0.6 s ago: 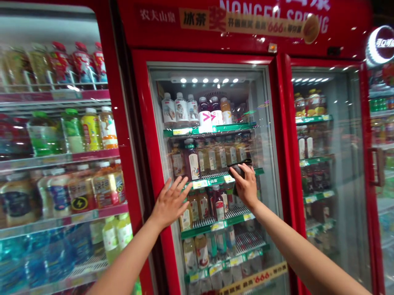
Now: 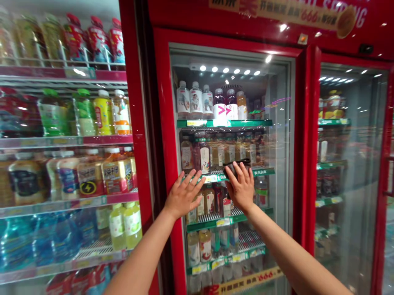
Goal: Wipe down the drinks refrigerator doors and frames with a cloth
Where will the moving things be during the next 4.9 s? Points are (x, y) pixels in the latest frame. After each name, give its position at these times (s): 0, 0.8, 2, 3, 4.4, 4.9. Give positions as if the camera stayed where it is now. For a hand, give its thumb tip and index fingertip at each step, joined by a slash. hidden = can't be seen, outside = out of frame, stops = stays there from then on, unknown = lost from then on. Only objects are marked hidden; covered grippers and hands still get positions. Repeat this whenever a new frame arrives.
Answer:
dark cleaning cloth: (237, 166) (232, 173) (192, 164) (182, 172) (216, 179) (236, 172)
left hand: (202, 196)/(207, 179) (200, 197)/(203, 179) (186, 211)/(174, 187) (182, 225)/(163, 203) (198, 216)/(192, 195) (210, 209)/(207, 189)
right hand: (230, 183)/(226, 170) (228, 188)/(219, 179) (189, 182)/(180, 171) (179, 197)/(166, 190) (211, 198)/(204, 187) (231, 189)/(225, 177)

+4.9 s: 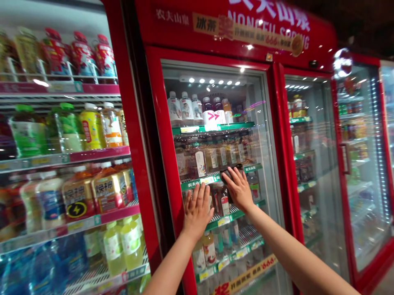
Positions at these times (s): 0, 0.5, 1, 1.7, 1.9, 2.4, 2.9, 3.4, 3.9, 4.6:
dark cleaning cloth: (231, 170) (244, 167) (256, 165) (271, 172) (273, 156) (273, 161) (281, 167) (280, 161) (285, 182) (275, 173)
left hand: (213, 208)/(209, 188) (230, 198)/(228, 180) (235, 193)/(236, 178) (235, 191)/(237, 176) stops
right hand: (229, 187)/(222, 176) (243, 180)/(237, 170) (254, 180)/(250, 169) (267, 179)/(266, 167) (269, 167)/(265, 156) (272, 172)/(268, 159) (286, 175)/(280, 164) (283, 170)/(274, 160) (288, 189)/(283, 179) (268, 186)/(271, 175)

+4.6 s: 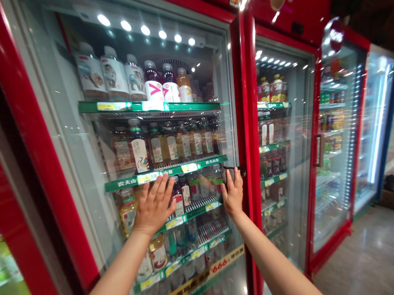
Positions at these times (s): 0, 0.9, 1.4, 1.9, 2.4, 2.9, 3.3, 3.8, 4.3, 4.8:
dark cleaning cloth: (233, 173) (222, 181) (212, 187) (207, 193) (197, 191) (185, 198) (178, 208) (168, 214) (143, 218) (96, 223)
left hand: (175, 199)/(174, 181) (175, 201)/(173, 182) (175, 202)/(174, 182) (175, 202)/(174, 183) (162, 228)/(161, 202) (143, 246)/(143, 213) (139, 251)/(140, 214) (93, 279)/(72, 246) (93, 276)/(67, 247) (81, 284)/(58, 251)
right hand: (224, 188)/(226, 175) (215, 196)/(215, 183) (209, 204)/(204, 192) (208, 209)/(198, 201) (194, 210)/(184, 198) (182, 217)/(170, 204) (178, 228)/(161, 220) (166, 235)/(149, 223) (141, 242)/(118, 233) (100, 248)/(71, 243)

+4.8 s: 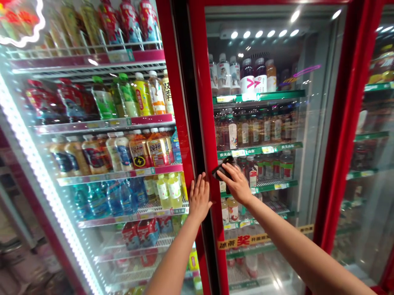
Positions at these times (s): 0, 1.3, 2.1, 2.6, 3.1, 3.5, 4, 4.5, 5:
dark cleaning cloth: (224, 166) (222, 194) (226, 167) (231, 174) (252, 176) (256, 174) (279, 170) (286, 172) (302, 172)
left hand: (212, 198)/(209, 176) (218, 221)/(210, 199) (219, 197)/(212, 177) (220, 199)/(216, 178) (222, 201)/(222, 180) (229, 201)/(234, 181) (248, 201)/(255, 181) (259, 198)/(267, 178) (280, 190)/(289, 179)
right hand: (227, 180)/(216, 173) (224, 211)/(213, 207) (227, 182)/(217, 173) (232, 191)/(222, 183) (247, 192)/(240, 181) (254, 187)/(248, 176) (276, 183)/(270, 172) (285, 186)/(279, 175) (298, 184)/(297, 172)

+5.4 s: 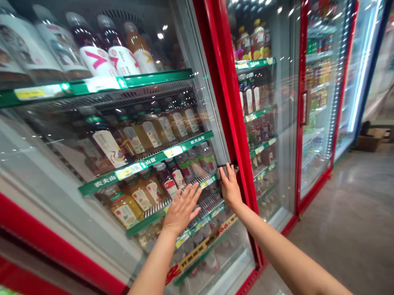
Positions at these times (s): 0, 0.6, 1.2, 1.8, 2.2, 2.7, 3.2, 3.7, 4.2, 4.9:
dark cleaning cloth: (225, 171) (227, 169) (234, 153) (238, 166) (243, 188) (237, 195) (234, 192) (226, 192) (216, 206) (186, 225)
left hand: (200, 207)/(202, 190) (200, 206)/(203, 189) (200, 206)/(202, 189) (200, 206)/(203, 189) (201, 206)/(202, 189) (201, 206)/(203, 189) (201, 207)/(203, 189) (197, 215)/(200, 198) (171, 274)/(175, 256) (177, 271)/(179, 260)
right hand: (225, 183)/(221, 172) (227, 181)/(224, 167) (236, 166)/(232, 155) (238, 177)/(234, 167) (243, 196)/(240, 186) (233, 206)/(233, 193) (232, 203)/(227, 192) (228, 205)/(218, 198) (214, 219)/(202, 216) (190, 237)/(182, 232)

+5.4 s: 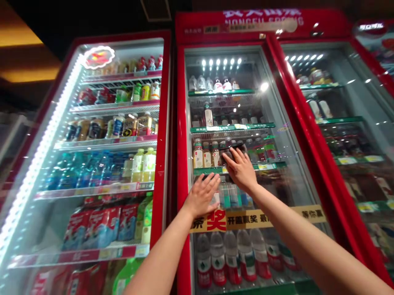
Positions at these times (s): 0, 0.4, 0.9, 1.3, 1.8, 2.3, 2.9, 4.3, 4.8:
dark cleaning cloth: (233, 152) (228, 152) (210, 151) (182, 147) (184, 197) (199, 192) (189, 159) (240, 164) (259, 159)
left hand: (219, 204)/(221, 182) (199, 210)/(192, 191) (200, 212)/(192, 193) (199, 214)/(191, 195) (192, 227)/(170, 212) (193, 212)/(179, 195) (200, 202)/(190, 187) (216, 210)/(218, 192) (216, 208)/(218, 191)
right hand: (230, 169)/(224, 158) (224, 166)/(218, 157) (208, 161)/(201, 153) (179, 160)/(176, 155) (189, 205)/(178, 201) (206, 209)/(191, 204) (192, 171)/(183, 167) (241, 177)/(236, 164) (263, 171)/(253, 163)

